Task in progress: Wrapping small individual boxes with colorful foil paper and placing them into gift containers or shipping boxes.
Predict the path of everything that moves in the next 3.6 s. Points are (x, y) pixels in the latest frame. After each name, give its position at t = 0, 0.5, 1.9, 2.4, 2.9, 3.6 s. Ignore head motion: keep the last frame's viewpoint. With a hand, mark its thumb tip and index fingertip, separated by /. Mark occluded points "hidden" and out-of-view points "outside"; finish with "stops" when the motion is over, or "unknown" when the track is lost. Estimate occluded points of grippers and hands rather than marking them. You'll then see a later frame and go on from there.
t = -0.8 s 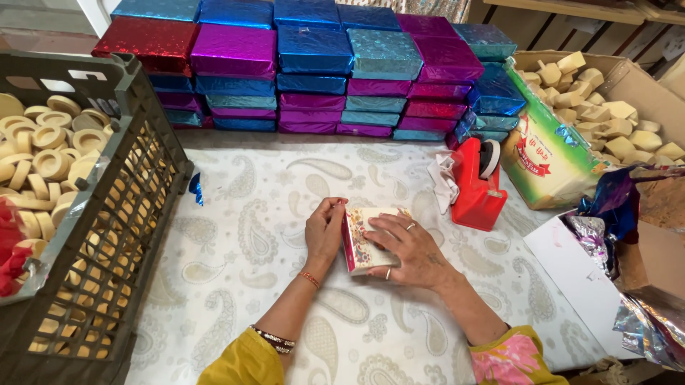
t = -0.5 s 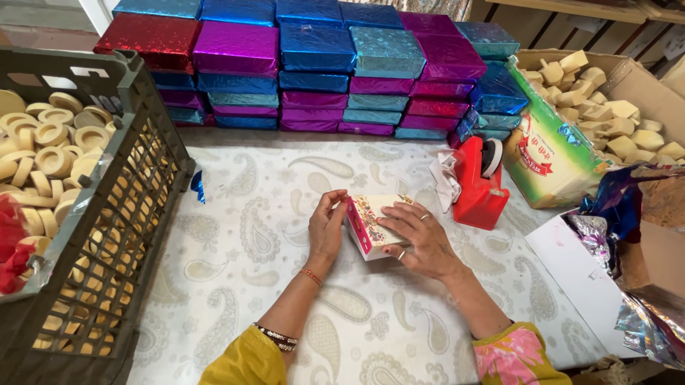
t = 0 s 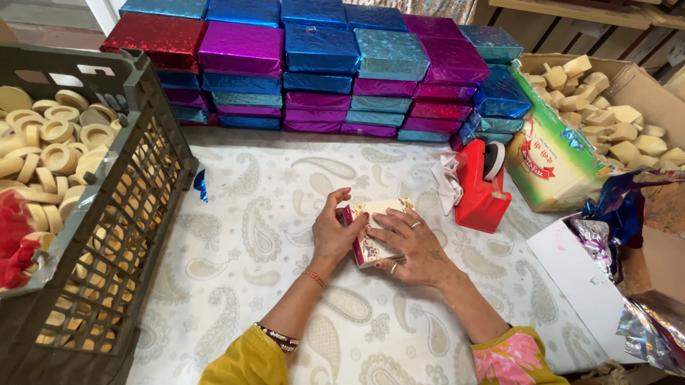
small cream box with floral print: (379, 231) (382, 233) (386, 234) (387, 230) (377, 215) (372, 219)
left hand: (365, 217)/(348, 190) (357, 215)/(339, 194) (327, 198)/(342, 198) (387, 244)/(388, 221) (374, 246)/(389, 226) (368, 310)/(373, 289)
right hand: (374, 267)/(370, 231) (401, 219)/(412, 199) (444, 201)/(428, 202) (419, 207)/(418, 205) (418, 208)/(416, 208) (407, 217)/(418, 199)

